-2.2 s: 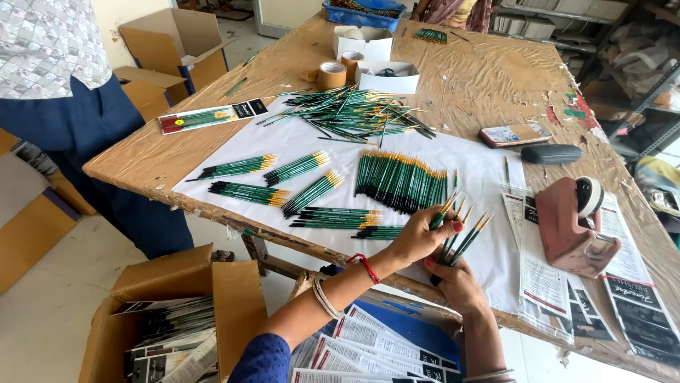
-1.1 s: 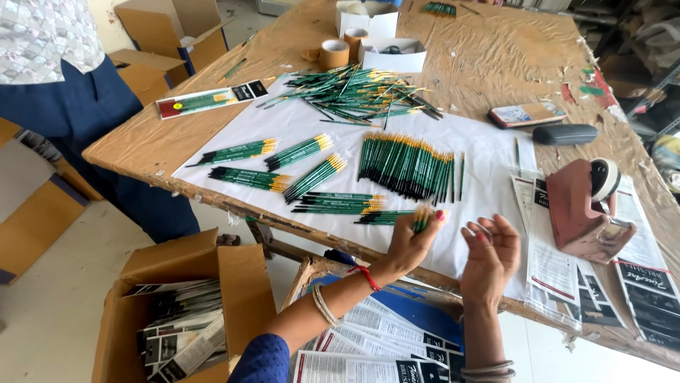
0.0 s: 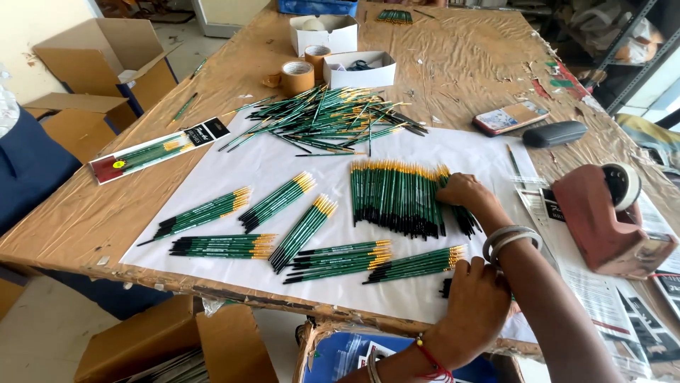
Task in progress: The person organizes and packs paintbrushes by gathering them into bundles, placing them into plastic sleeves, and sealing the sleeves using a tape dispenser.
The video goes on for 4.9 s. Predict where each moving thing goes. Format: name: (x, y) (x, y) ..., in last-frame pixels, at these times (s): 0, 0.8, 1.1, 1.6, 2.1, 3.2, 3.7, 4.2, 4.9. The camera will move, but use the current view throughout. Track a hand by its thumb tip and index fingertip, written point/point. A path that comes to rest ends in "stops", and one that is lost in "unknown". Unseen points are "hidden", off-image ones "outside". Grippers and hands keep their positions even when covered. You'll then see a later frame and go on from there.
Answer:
bundle of green paintbrushes: (473, 287) (596, 333) stops
bundle of green paintbrushes: (457, 202) (584, 275) (506, 268) (512, 269) (501, 266) (509, 278) (498, 271) stops
single green paintbrush: hidden hidden hidden hidden hidden hidden (489, 162) (451, 242) (462, 254)
left hand: (520, 307)/(501, 286) (523, 270)/(521, 250) (511, 267)/(517, 269) (517, 294)/(518, 280) (526, 314)/(526, 297) (537, 274)/(528, 254) (498, 143)/(504, 149) (479, 253)/(476, 254) (492, 272)/(486, 280)
right hand: (440, 194)/(453, 195) (552, 284)/(541, 280) (480, 292)/(473, 291) (483, 296)/(478, 285) (478, 301)/(470, 289) (478, 307)/(467, 293) (477, 310)/(466, 296) (475, 304)/(464, 290) (473, 304)/(465, 291)

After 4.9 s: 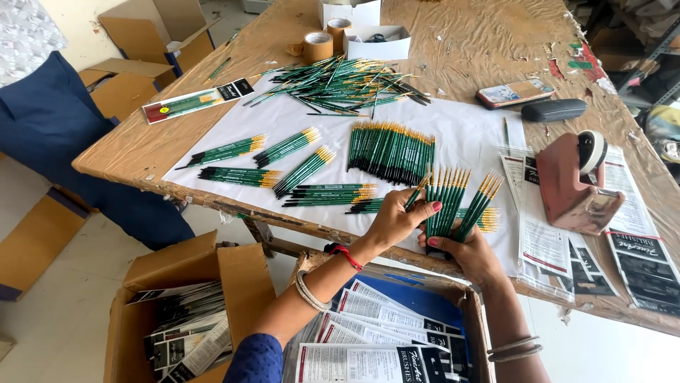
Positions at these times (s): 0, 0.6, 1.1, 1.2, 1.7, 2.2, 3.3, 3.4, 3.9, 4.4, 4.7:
bundle of green paintbrushes: (453, 211) (456, 213) (491, 211) (490, 214) (468, 214) (454, 211) (453, 210) (454, 210) (455, 210) (448, 218) (447, 220)
single green paintbrush: (418, 191) (388, 183) (397, 221) hidden hidden hidden hidden hidden hidden hidden hidden
single green paintbrush: hidden hidden hidden hidden hidden hidden hidden hidden hidden (462, 127) (380, 185)
left hand: (438, 205)/(436, 214) (410, 192)/(409, 170) (389, 218)/(396, 214) (368, 215)/(376, 212) (459, 224)/(467, 213) (462, 236)/(471, 227) (461, 235)/(476, 221) (462, 234)/(476, 221) (465, 232)/(472, 222) (461, 133)/(465, 131) (413, 167)/(420, 165)
right hand: (431, 241)/(427, 231) (431, 244)/(426, 231) (458, 230)/(452, 223) (457, 230)/(452, 222) (440, 238)/(435, 228) (433, 243)/(430, 234) (434, 244)/(430, 240) (434, 243)/(430, 238) (433, 242)/(432, 235) (428, 247)/(420, 237) (425, 250)/(418, 239)

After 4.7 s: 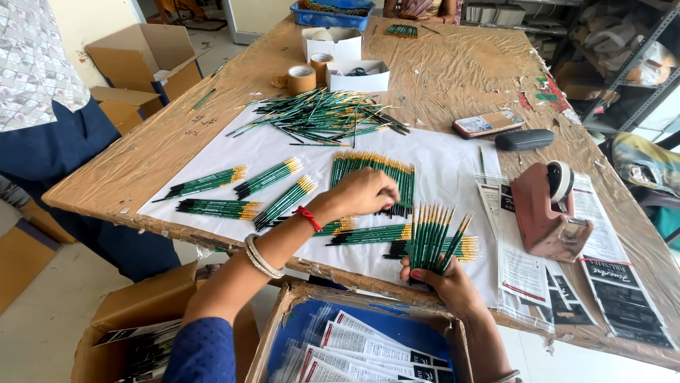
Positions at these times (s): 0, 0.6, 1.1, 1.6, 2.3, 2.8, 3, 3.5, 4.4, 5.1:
bundle of green paintbrushes: (432, 243) (436, 238) (437, 236) (442, 235) (442, 238) (444, 236) (444, 234) (450, 237) (449, 240) (441, 235)
left hand: (398, 192)/(404, 191) (435, 226)/(448, 217) (438, 229)/(442, 219) (461, 242)/(464, 229) (452, 230)/(461, 220) (419, 203)/(431, 203) (435, 228)/(434, 221) (437, 216)/(438, 213) (442, 216)/(442, 220) (448, 223)/(451, 219)
right hand: (413, 273)/(405, 263) (415, 267)/(409, 256) (416, 267)/(409, 254) (416, 266)/(410, 261) (418, 263)/(412, 254) (418, 261)/(409, 250) (419, 262)/(413, 253) (424, 261)/(418, 254) stops

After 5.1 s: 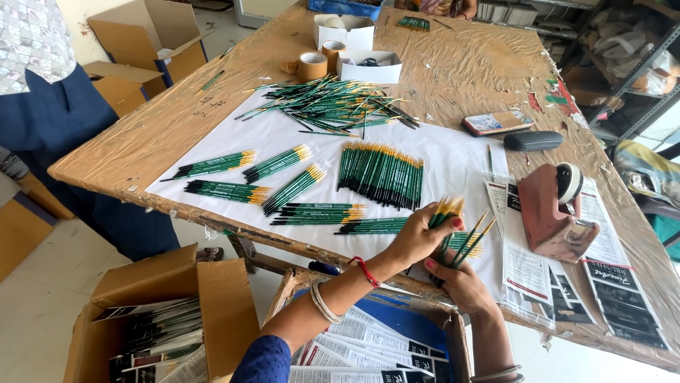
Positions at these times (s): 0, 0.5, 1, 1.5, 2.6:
bundle of green paintbrushes: (448, 234) (391, 224) (386, 223) (382, 294) (382, 363)
single green paintbrush: hidden (466, 206) (452, 190) stops
left hand: (459, 223)/(461, 218) (410, 227)/(393, 252) (404, 227)/(395, 251) (402, 298)/(407, 315) (385, 363)/(383, 356)
right hand: (432, 263)/(424, 252) (462, 215)/(451, 211) (402, 289)/(400, 274) (405, 334)/(414, 316) outside

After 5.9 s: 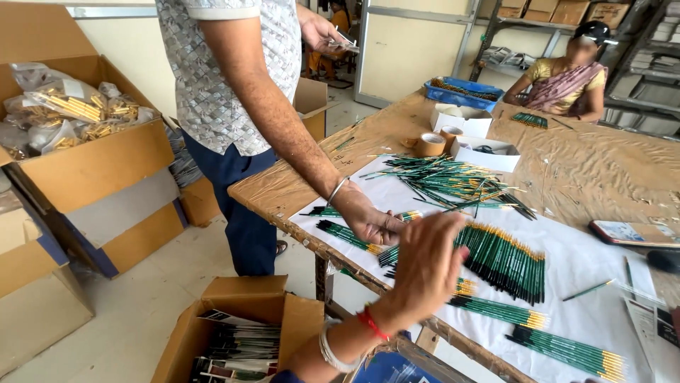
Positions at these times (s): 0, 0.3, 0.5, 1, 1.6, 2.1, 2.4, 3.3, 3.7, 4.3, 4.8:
bundle of green paintbrushes: hidden (607, 378) (617, 382) outside (635, 382) (633, 381) (632, 381) outside outside (603, 344) (626, 354)
single green paintbrush: hidden (477, 227) (474, 242) (446, 312) (438, 317) (436, 317) (433, 315) (429, 315) (425, 316) hidden hidden
left hand: (470, 253)/(462, 221) (443, 238)/(455, 225) (489, 292)/(498, 284) (474, 337)/(478, 329) (464, 344)/(470, 335) (461, 341)/(465, 332) (458, 340)/(463, 331) (451, 337)/(457, 328) (448, 336)/(454, 327) (408, 346)/(426, 355) (518, 268)/(519, 270)

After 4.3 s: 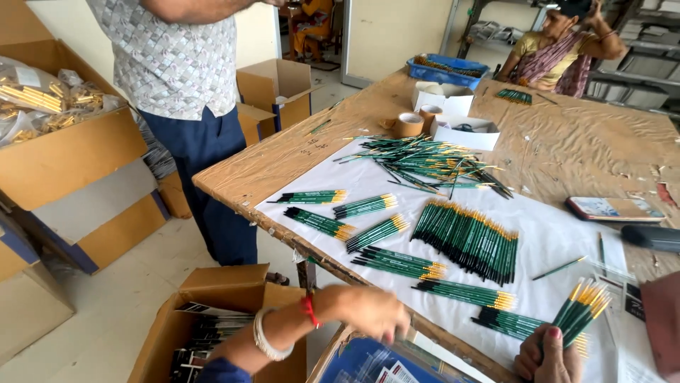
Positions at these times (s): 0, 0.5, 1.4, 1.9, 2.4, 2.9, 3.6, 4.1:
bundle of green paintbrushes: (572, 319) (590, 329) (596, 334) (595, 336) (570, 329) (564, 325) stops
single green paintbrush: (559, 268) (559, 268) (612, 289) hidden hidden hidden hidden hidden
left hand: (382, 329)/(400, 337) (490, 249)/(491, 251) (556, 312)/(549, 308) (536, 348)/(533, 344) (565, 346)/(570, 338) (573, 358)/(589, 354) (567, 354)/(573, 354) (570, 355)/(583, 351)
right hand: (560, 327)/(543, 329) (578, 332)/(564, 336) (561, 338)/(560, 322) (558, 342)/(552, 333) (537, 348)/(532, 336) (532, 349)/(546, 328) stops

